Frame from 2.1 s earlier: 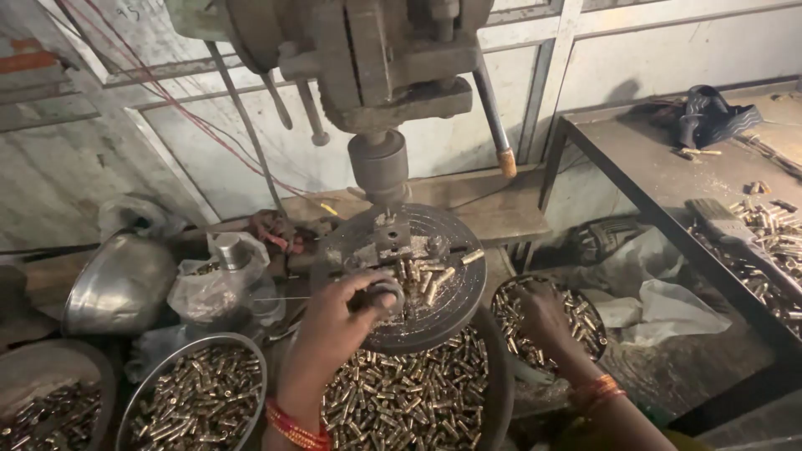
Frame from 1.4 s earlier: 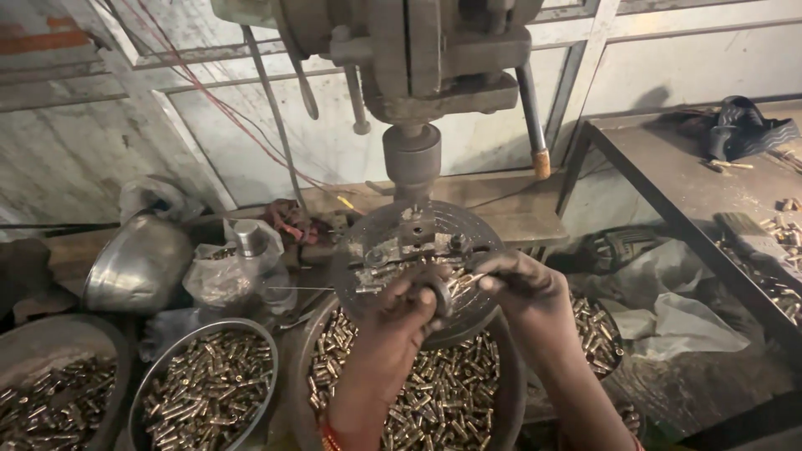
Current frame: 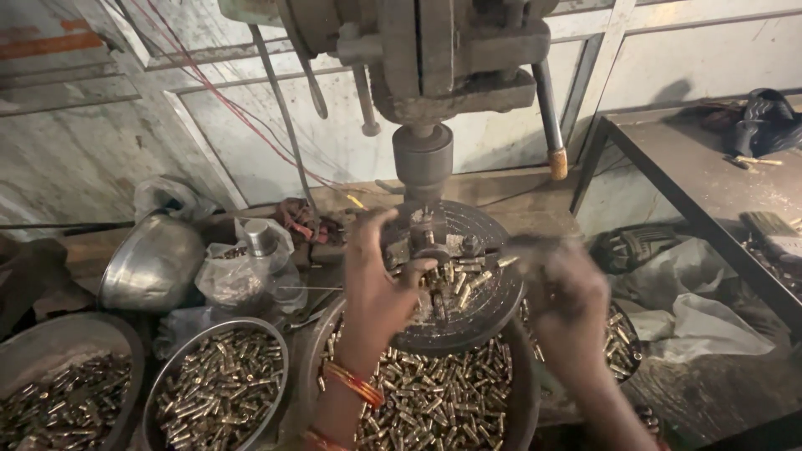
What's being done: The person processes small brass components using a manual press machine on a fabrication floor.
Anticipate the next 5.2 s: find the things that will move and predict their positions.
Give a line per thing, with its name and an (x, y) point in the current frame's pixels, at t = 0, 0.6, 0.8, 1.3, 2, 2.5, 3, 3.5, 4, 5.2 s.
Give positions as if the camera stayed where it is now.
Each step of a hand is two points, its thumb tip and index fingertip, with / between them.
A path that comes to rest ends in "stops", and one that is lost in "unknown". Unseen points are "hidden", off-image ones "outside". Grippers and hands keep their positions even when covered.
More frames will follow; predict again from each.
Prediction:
round metal holder jig: (430, 259) (433, 274) (435, 264) (429, 253) (407, 282) (428, 272) (428, 256) (429, 263) (431, 251) (391, 283)
press lever with orange tip: (549, 120) (556, 95) (546, 84) (549, 114) (549, 114) (549, 114) (549, 114) (549, 84) (557, 105) (551, 116)
small brass component: hidden hidden hidden hidden (525, 259) (451, 255) hidden hidden hidden hidden
left hand: (433, 254)/(391, 210) (437, 273)/(394, 212) (441, 261)/(399, 209) (439, 253)/(434, 233) (410, 284)/(415, 264) (433, 278)/(432, 253) (426, 250)/(397, 214) (435, 262)/(393, 202) (432, 250)/(389, 207) (396, 290)/(405, 278)
right hand: (526, 265)/(510, 257) (512, 100)/(526, 74) (504, 88)/(521, 59) (530, 312)/(520, 310) (545, 262)/(536, 246) (476, 277)/(467, 251) (507, 289)/(491, 282) (519, 92)/(529, 64) (526, 143)/(532, 109) (566, 285)/(556, 270)

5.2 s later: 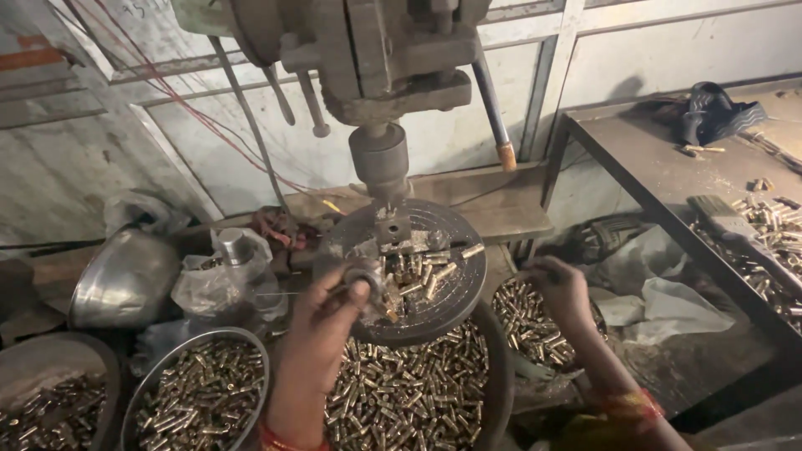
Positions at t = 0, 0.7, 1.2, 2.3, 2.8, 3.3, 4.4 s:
round metal holder jig: (362, 281) (393, 271) (397, 253) (399, 245) (397, 268) (397, 284) (396, 249)
left hand: (367, 287)/(376, 276) (403, 278)/(399, 251) (398, 250)/(363, 205) (403, 244)/(373, 215) (419, 265)/(409, 247) (400, 287)/(408, 262) (400, 248)/(351, 197)
right hand: (537, 276)/(526, 263) (460, 274)/(450, 255) (460, 279)/(446, 268) (494, 184)/(496, 172) (532, 301)/(532, 297) (477, 259)/(471, 250) (474, 261)/(466, 261)

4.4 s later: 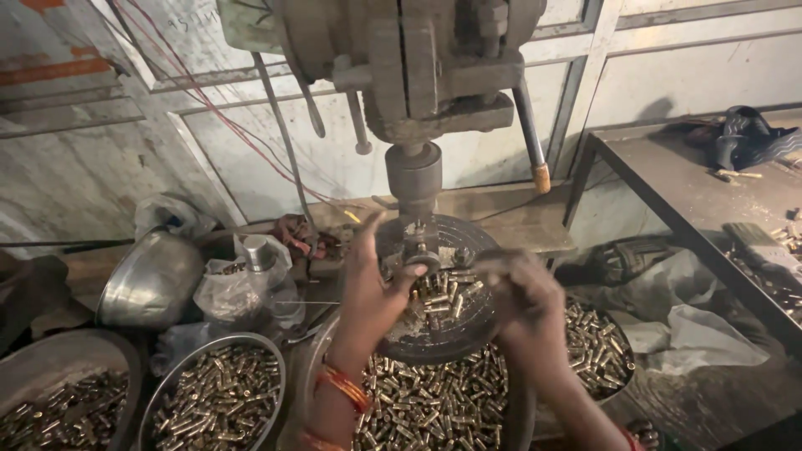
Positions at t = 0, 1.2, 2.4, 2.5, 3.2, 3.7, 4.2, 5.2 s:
round metal holder jig: (421, 264) (428, 265) (445, 300) (448, 303) (427, 274) (427, 267) (432, 273) (416, 299)
press lever with orange tip: (530, 135) (530, 135) (530, 135) (530, 135) (530, 135) (530, 135) (542, 115) (542, 130)
left hand: (424, 263)/(378, 211) (438, 270)/(429, 245) (443, 303)/(451, 283) (443, 303)/(459, 288) (424, 279)/(426, 259) (430, 271)/(400, 213) (434, 275)/(399, 221) (433, 304)/(430, 280)
right hand: (499, 280)/(492, 279) (536, 299)/(527, 300) (494, 292)/(487, 275) (489, 295)/(481, 279) (493, 288)/(481, 275) (537, 190)/(572, 157) (512, 97)/(518, 78) (566, 310)/(565, 303)

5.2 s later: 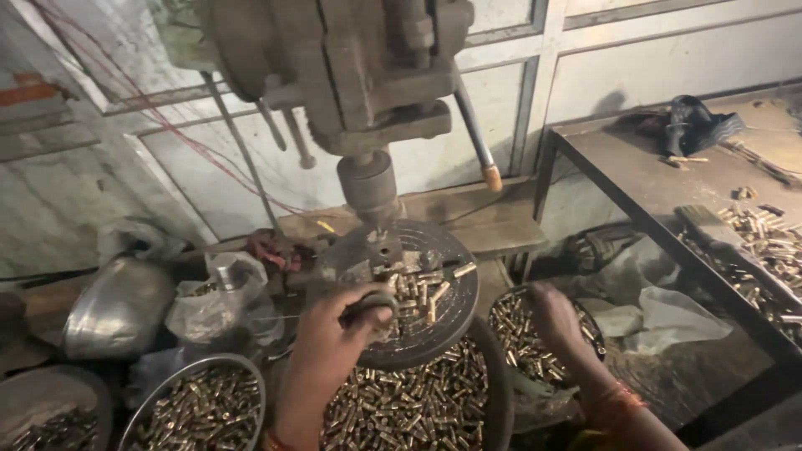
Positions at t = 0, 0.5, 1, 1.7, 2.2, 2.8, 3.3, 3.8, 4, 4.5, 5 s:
round metal holder jig: (373, 308) (409, 305) (382, 286) (383, 275) (386, 278) (396, 276) (387, 275) (368, 308) (385, 302) (390, 295) (383, 272)
press lever with orange tip: (475, 134) (475, 134) (475, 134) (475, 134) (475, 107) (497, 142) (477, 136) stops
small brass component: hidden (432, 294) (384, 259) hidden hidden hidden hidden hidden hidden hidden hidden
small brass component: hidden hidden hidden hidden hidden hidden hidden hidden (467, 283) (428, 284) hidden
left hand: (389, 312)/(386, 288) (405, 305)/(412, 286) (370, 289)/(385, 262) (387, 278)/(351, 222) (391, 281)/(350, 226) (398, 279)/(354, 243) (403, 276)/(392, 258) (380, 313)/(379, 289) (388, 315)/(394, 289) (395, 302)/(396, 284) (382, 288)/(394, 260)
right hand: (531, 302)/(530, 295) (441, 295)/(434, 283) (448, 280)/(437, 269) (451, 285)/(436, 275) (451, 117)/(454, 84) (482, 184)/(488, 176) (502, 312)/(501, 304) (522, 291)/(521, 280) (484, 287)/(476, 277) (441, 292)/(431, 271) (451, 293)/(436, 280)

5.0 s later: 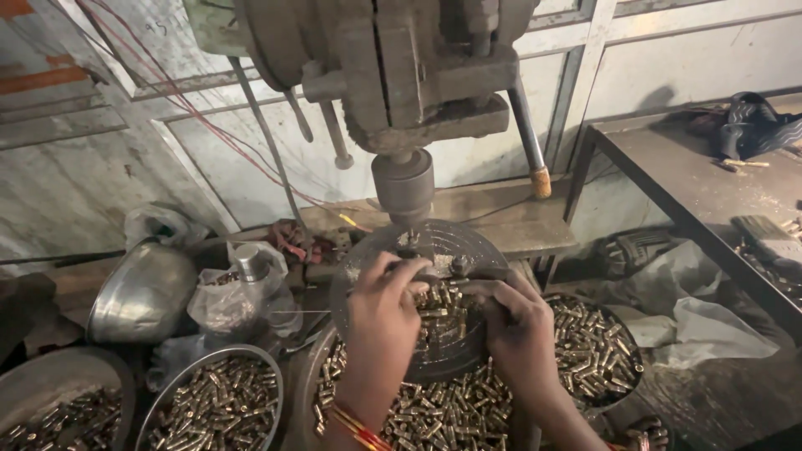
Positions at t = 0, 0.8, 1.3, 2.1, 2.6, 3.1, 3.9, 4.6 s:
round metal holder jig: (414, 272) (424, 287) (414, 264) (398, 305) (387, 305) (424, 304) (422, 307) (414, 300)
press lever with orange tip: (529, 140) (536, 106) (521, 132) stops
small brass component: hidden hidden hidden hidden (543, 264) (461, 288) (457, 291) (434, 284)
left hand: (411, 288)/(426, 260) (427, 293)/(394, 228) (422, 265)/(360, 230) (414, 308)/(408, 288) (396, 303)/(407, 284) (421, 302)/(434, 282) (425, 309)/(435, 287) (422, 308)/(423, 286)
right hand: (483, 298)/(468, 283) (490, 88)/(504, 72) (511, 204)/(520, 191) (510, 323)/(523, 311) (541, 271)/(534, 262) (471, 293)/(473, 273) (470, 289)/(468, 282) (464, 289)/(456, 273)

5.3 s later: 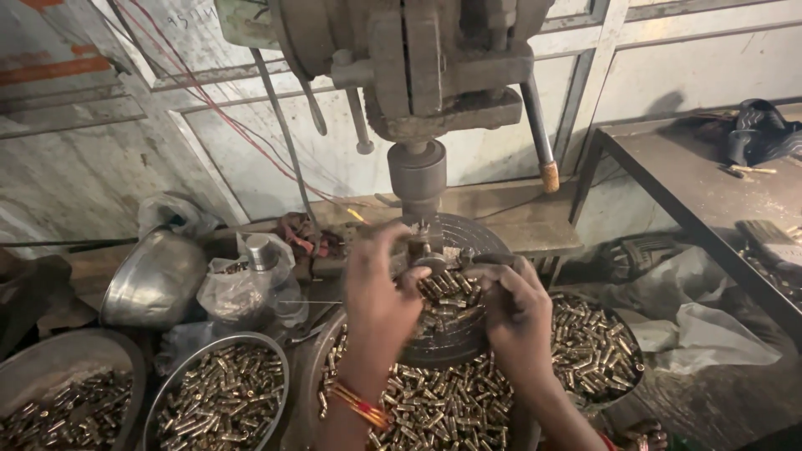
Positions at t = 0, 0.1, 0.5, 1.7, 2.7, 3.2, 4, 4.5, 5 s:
round metal holder jig: (427, 266) (430, 268) (434, 270) (419, 297) (434, 299) (416, 275) (426, 265) (432, 275) (423, 271)
press lever with orange tip: (539, 134) (539, 134) (542, 90) (538, 131) (538, 131) (538, 131) (540, 110) (544, 114) (527, 131)
small brass component: hidden hidden hidden hidden (465, 288) (420, 252) hidden hidden hidden
left hand: (424, 266)/(407, 231) (431, 266)/(394, 210) (434, 272)/(401, 214) (438, 302)/(436, 280) (437, 304)/(440, 283) (408, 273)/(414, 259) (430, 265)/(398, 211) (438, 275)/(404, 222) (439, 267)/(432, 250)
right hand: (486, 281)/(471, 270) (511, 257)/(514, 245) (514, 86)/(522, 63) (538, 324)/(537, 317) (477, 287)/(472, 277) (486, 283)/(472, 273) (506, 129)/(533, 76) (520, 129)/(530, 94) (546, 334)/(548, 333)

